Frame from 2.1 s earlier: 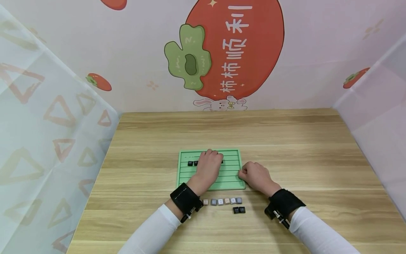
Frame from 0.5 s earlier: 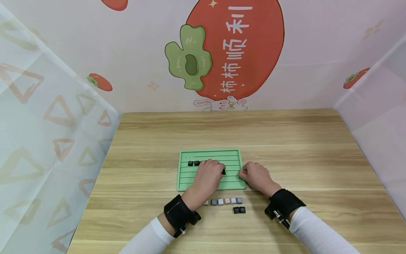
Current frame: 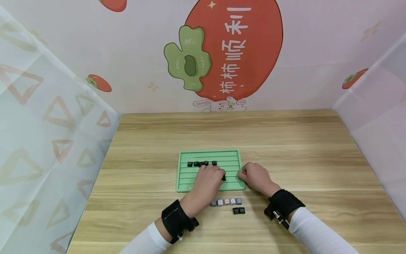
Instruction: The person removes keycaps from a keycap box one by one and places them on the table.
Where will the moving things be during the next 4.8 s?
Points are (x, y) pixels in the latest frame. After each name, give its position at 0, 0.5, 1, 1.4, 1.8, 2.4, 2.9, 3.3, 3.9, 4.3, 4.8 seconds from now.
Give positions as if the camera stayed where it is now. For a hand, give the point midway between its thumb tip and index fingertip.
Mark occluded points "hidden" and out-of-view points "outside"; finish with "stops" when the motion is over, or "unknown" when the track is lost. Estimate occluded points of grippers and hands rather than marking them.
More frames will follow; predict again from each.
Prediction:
black keycap: (224, 178) (223, 181) (225, 188) (227, 191) (228, 194) (228, 199) (231, 207) (231, 211) (231, 212) hidden hidden
left hand: (221, 181) (221, 185) (221, 190) (223, 193) (225, 196) (226, 201) (227, 208) (229, 211) (227, 211) (226, 212) (230, 213)

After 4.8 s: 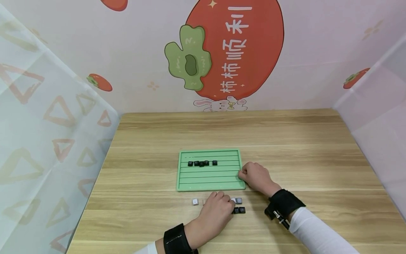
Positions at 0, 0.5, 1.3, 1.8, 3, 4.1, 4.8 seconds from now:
left hand: (230, 213) (231, 209) (227, 193) (225, 188) (218, 174) (214, 166) (214, 165)

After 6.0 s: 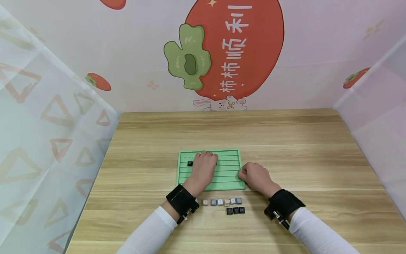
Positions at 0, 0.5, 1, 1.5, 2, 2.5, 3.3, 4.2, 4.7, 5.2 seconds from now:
black keycap: (216, 164) (219, 164) (219, 169) (220, 171) (222, 175) (222, 179) (222, 184) (222, 192) (223, 195) (223, 197)
left hand: (212, 163) (215, 164) (214, 169) (216, 171) (219, 177) (220, 180) (220, 186) (220, 196) (220, 199) (221, 200)

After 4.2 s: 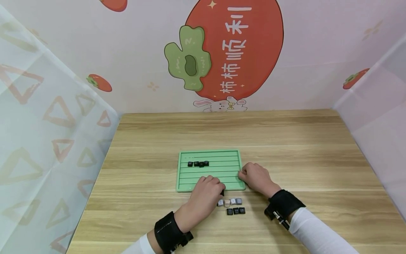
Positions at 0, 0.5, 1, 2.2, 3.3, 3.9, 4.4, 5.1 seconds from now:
black keycap: (223, 193) (223, 196) (223, 197) (225, 210) (224, 212) hidden hidden hidden
left hand: (220, 196) (220, 199) (221, 200) (223, 212) (222, 212) (221, 211) (221, 212) (221, 209)

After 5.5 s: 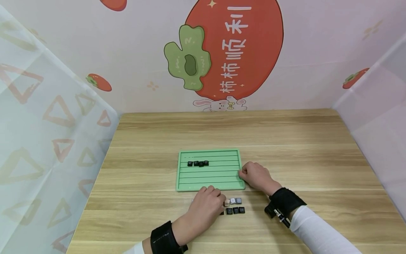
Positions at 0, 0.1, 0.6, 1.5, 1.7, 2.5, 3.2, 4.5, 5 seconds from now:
left hand: (220, 206) (220, 205) (218, 199) (214, 191) (215, 188) (212, 180) (209, 173) (204, 164) (204, 165)

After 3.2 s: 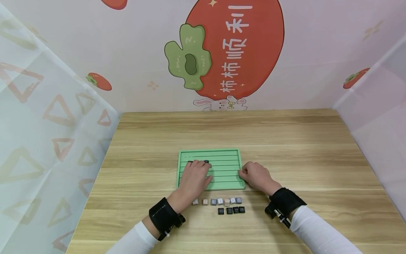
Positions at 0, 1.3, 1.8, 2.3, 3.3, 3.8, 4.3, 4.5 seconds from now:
black keycap: (207, 162) (207, 162) (207, 162) (207, 163) (209, 165) (213, 172) (215, 177) (217, 179)
left hand: (209, 172) (204, 164) (204, 165) (203, 163) (204, 167) (209, 175) (212, 179) (213, 181)

